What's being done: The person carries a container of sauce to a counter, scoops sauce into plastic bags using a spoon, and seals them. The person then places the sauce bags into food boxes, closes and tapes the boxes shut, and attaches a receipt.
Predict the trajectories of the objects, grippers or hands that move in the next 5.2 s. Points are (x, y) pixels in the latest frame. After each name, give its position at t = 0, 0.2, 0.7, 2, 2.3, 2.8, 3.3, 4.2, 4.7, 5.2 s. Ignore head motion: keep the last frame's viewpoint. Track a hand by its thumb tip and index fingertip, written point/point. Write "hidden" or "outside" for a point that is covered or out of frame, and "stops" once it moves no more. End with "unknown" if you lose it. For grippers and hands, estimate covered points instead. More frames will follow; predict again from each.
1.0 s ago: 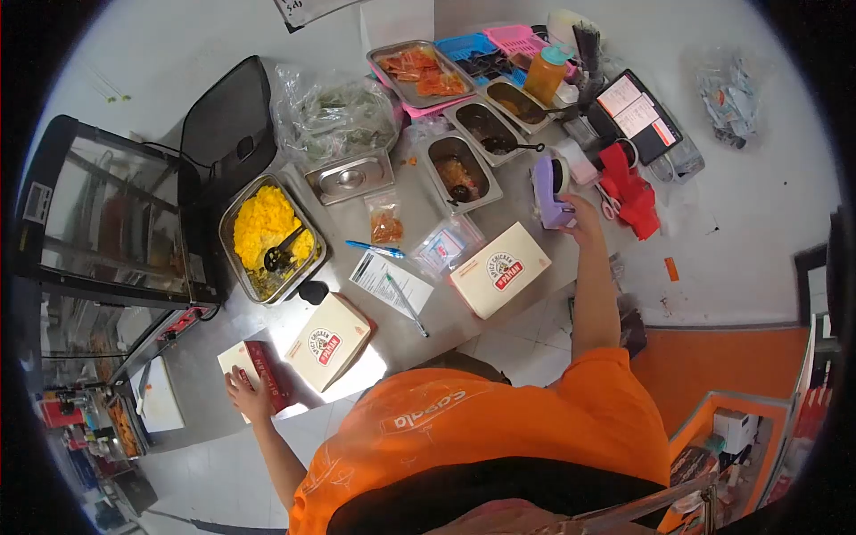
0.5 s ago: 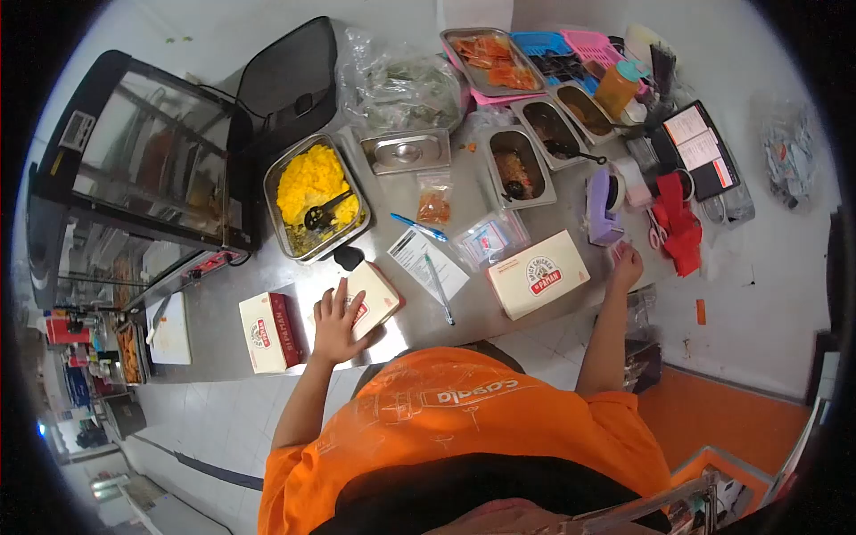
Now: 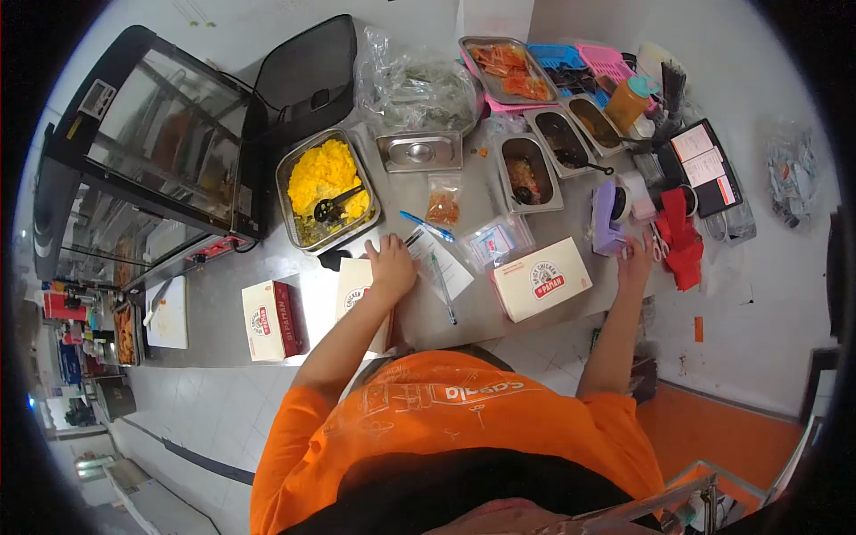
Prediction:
cream and red food box: (273, 320) (273, 320) (273, 320) (273, 320) (273, 320) (273, 320) (273, 320) (282, 301) (376, 306) (508, 309)
cream and red food box: (361, 300) (361, 300) (361, 300) (360, 305) (363, 304) (364, 303) (364, 304) (252, 322) (364, 323) (561, 280)
white paper receipt: (439, 265) (440, 265) (375, 255) (369, 307) (371, 308) (371, 308) (370, 316) (258, 321) (376, 325) (560, 286)
left hand: (420, 269)/(399, 244) (422, 262)/(405, 240) (368, 253)/(360, 222) (367, 318)/(354, 289) (366, 317)/(352, 287) (365, 316)/(350, 285) (365, 314)/(330, 278) (248, 338)/(246, 320) (351, 353)/(350, 306) (547, 289)/(548, 254)
right hand: (627, 236)/(640, 232) (616, 250)/(635, 243) (576, 285)/(601, 275) (385, 308)/(382, 270) (386, 301)/(384, 267) (397, 307)/(396, 274) (345, 292)/(340, 256) (257, 335)/(271, 309) (374, 367)/(400, 327) (560, 321)/(580, 303)

